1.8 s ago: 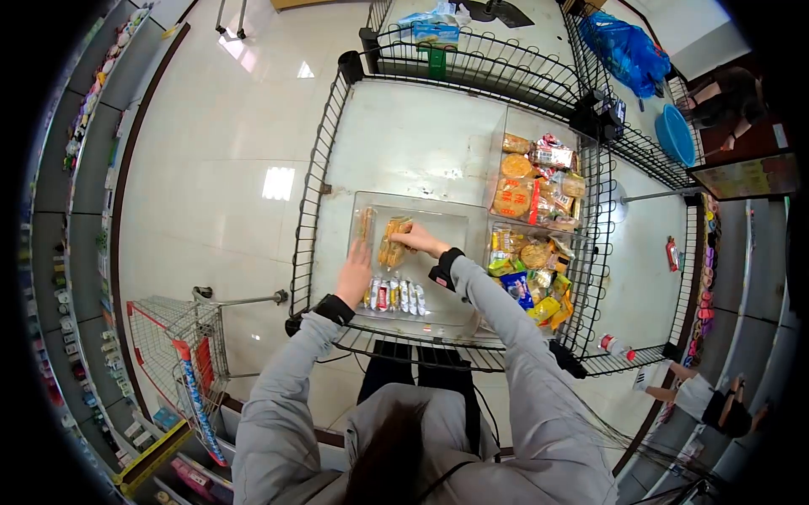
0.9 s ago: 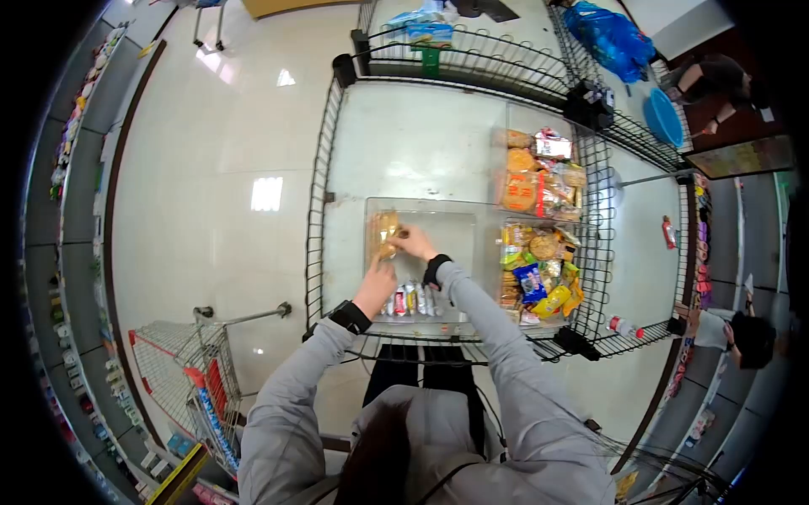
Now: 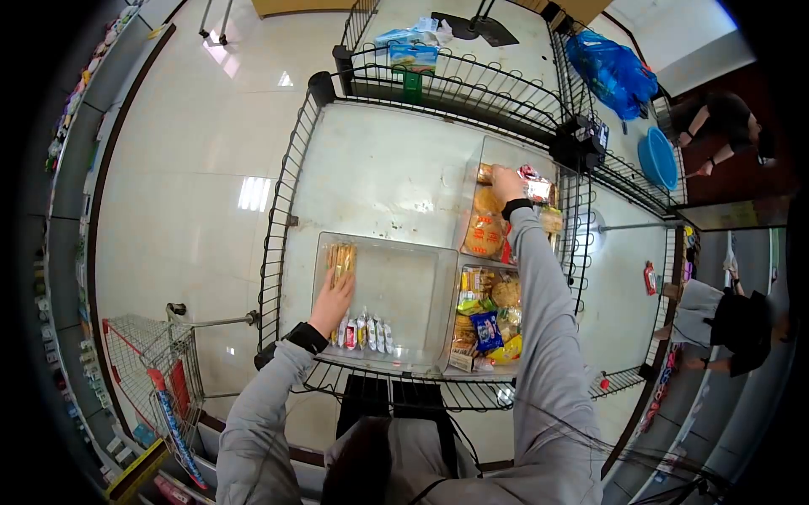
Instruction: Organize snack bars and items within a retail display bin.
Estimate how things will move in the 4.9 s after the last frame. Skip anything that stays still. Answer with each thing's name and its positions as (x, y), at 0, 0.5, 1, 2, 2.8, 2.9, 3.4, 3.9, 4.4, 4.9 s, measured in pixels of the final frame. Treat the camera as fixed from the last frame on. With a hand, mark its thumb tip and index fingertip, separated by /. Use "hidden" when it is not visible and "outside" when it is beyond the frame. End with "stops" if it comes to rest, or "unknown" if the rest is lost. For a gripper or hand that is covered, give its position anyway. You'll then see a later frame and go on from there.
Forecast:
clear pack of golden crackers: (489, 174) (491, 176) (546, 190) (355, 269) (354, 265) stops
green-edged cracker pack: (551, 220) (551, 220) (551, 220) (551, 220) (549, 224) (548, 223) (564, 243) (446, 295) (371, 266) (367, 266)
left hand: (344, 297)/(351, 280) (343, 301)/(352, 281) (344, 302)/(353, 282) (356, 314)/(362, 298) (352, 304)/(358, 287) (352, 304)/(358, 287) unknown
right hand: (496, 174)/(495, 171) (482, 167)/(483, 162) (550, 191)/(554, 179) (363, 265)/(368, 255) (551, 232)/(550, 234) (551, 231)/(550, 233) (570, 235)/(575, 237) (459, 289)/(462, 291) (371, 265)/(378, 257) (369, 266)/(375, 247)

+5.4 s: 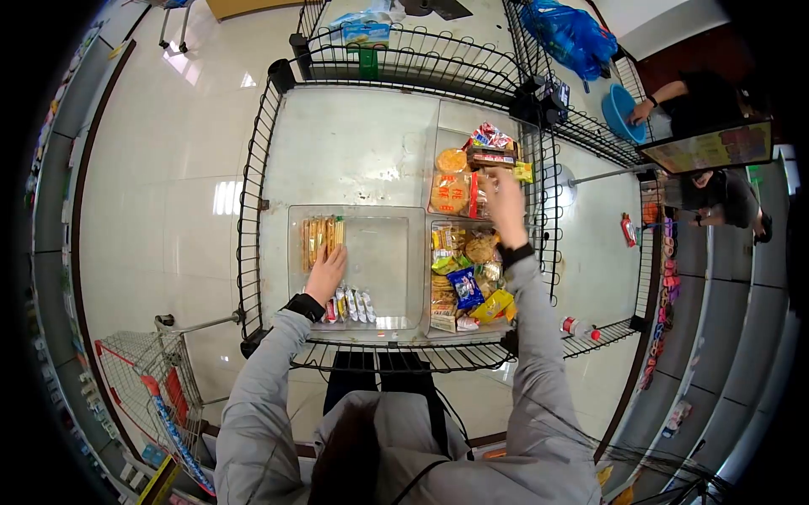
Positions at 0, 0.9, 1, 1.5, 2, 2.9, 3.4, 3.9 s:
green-edged cracker pack: (339, 234) (340, 235) (340, 234) (340, 235) (349, 236) (358, 238) stops
brown and white snack bar: (492, 157) (510, 148) (512, 151) (458, 258) (457, 313) (478, 426) outside outside
left hand: (336, 270)/(344, 251) (339, 268)/(343, 253) (339, 267)/(343, 253) (340, 268)/(346, 252) (350, 264)/(358, 248) (376, 299)/(392, 286) (381, 448)/(390, 445) outside
right hand: (483, 181)/(487, 171) (518, 156)/(519, 152) (521, 163)/(520, 160) (479, 270)/(476, 259) (475, 324)/(475, 310) (490, 453)/(493, 446) outside outside

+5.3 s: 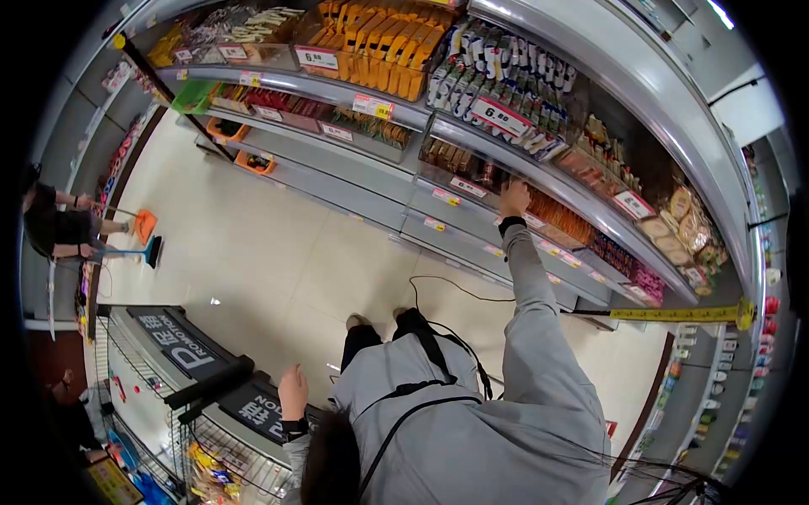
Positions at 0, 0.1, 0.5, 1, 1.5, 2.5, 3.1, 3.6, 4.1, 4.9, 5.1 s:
round cookie in clear wrapper: (219, 460) (219, 460) (219, 460) (219, 460) (219, 460) (219, 460) (219, 460) (219, 460) (195, 467) outside outside
left hand: (300, 371)/(297, 363) (311, 375)/(308, 366) (327, 399)/(321, 391) (314, 445)/(308, 441) outside outside outside outside outside outside outside
right hand: (501, 181)/(517, 176) (499, 179)/(509, 175) (499, 185)/(504, 181) (376, 273)/(369, 259) (241, 480)/(231, 480) (194, 475)/(192, 473) (185, 470)/(185, 468) (200, 480)/(198, 472) (187, 491)/(184, 487) outside outside

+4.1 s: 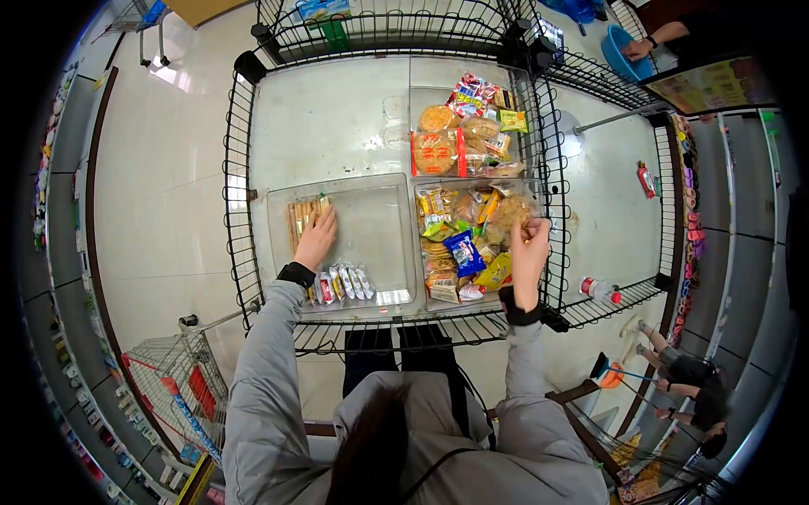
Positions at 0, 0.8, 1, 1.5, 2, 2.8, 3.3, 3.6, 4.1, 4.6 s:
round cookie in clear wrapper: (511, 215) (334, 208) (334, 207) hidden hidden hidden hidden hidden hidden hidden
small silver snack packet: hidden hidden hidden hidden hidden hidden (498, 200) (494, 199) (363, 258) (369, 275)
right hand: (512, 220)/(522, 221) (329, 206)/(341, 201) (336, 205)/(339, 202) (470, 210)/(470, 204) (480, 193)/(482, 196) (476, 193)/(477, 197) (484, 193)/(484, 196) (511, 206)/(515, 205) (389, 258)/(389, 248) (371, 261)/(376, 252)

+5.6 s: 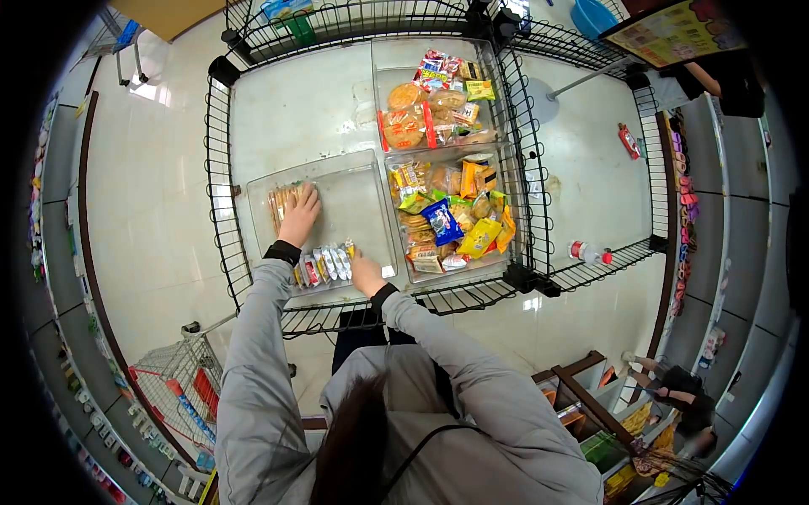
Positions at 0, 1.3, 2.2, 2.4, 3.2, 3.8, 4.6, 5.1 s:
green-edged cracker pack: (302, 193) (300, 193) (301, 193) (300, 192) (314, 192) (320, 196) stops
small silver snack packet: (410, 177) (410, 177) (410, 177) (410, 177) (410, 177) (410, 177) (435, 169) (363, 241)
left hand: (310, 212)/(317, 198) (311, 211)/(315, 198) (310, 211)/(314, 198) (310, 210)/(314, 199) (332, 212)/(335, 199) (346, 252)/(348, 244) (358, 262)/(352, 247) (356, 255)/(351, 245)
right hand: (355, 265)/(359, 251) (361, 241)/(369, 228) (350, 268)/(358, 247) (353, 266)/(363, 246) (358, 254)/(358, 254) (357, 264)/(358, 265) (428, 176)/(440, 174) (360, 245)/(367, 241)

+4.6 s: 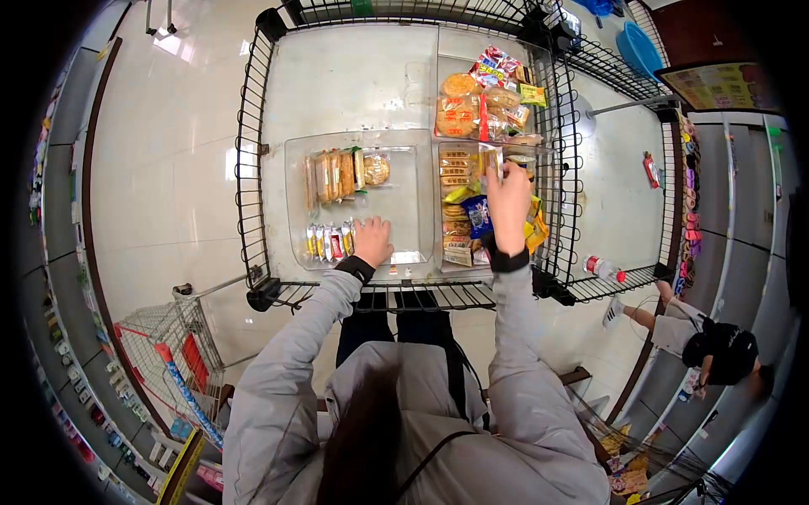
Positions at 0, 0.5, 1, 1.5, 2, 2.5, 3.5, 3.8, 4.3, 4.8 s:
green-edged cracker pack: (359, 169) (359, 169) (359, 169) (359, 169) (359, 169) (360, 167) (340, 163) stops
round cookie in clear wrapper: (375, 169) (375, 169) (375, 169) (375, 169) (375, 169) (374, 165) (350, 166) stops
small silver snack packet: (490, 162) (399, 222) (391, 235) (393, 239) (394, 235) (409, 228) stops
bunch of yellow snack bars: (454, 168) (454, 168) (454, 168) (454, 168) (454, 168) (454, 168) (453, 173) (452, 173) (455, 172) (440, 176)
left hand: (388, 242)/(384, 226) (387, 236)/(383, 224) (367, 231)/(376, 211) (380, 231)/(389, 218) (376, 217)/(385, 204) (388, 181)/(390, 174) (351, 185)/(354, 173) stops
right hand: (488, 166)/(499, 168) (397, 226)/(405, 222) (389, 242)/(392, 238) (398, 245)/(399, 241) (398, 241)/(399, 235) (407, 245)/(411, 235) (459, 180)/(454, 151) (452, 183)/(454, 151) (459, 183)/(463, 151) (439, 189)/(458, 160)

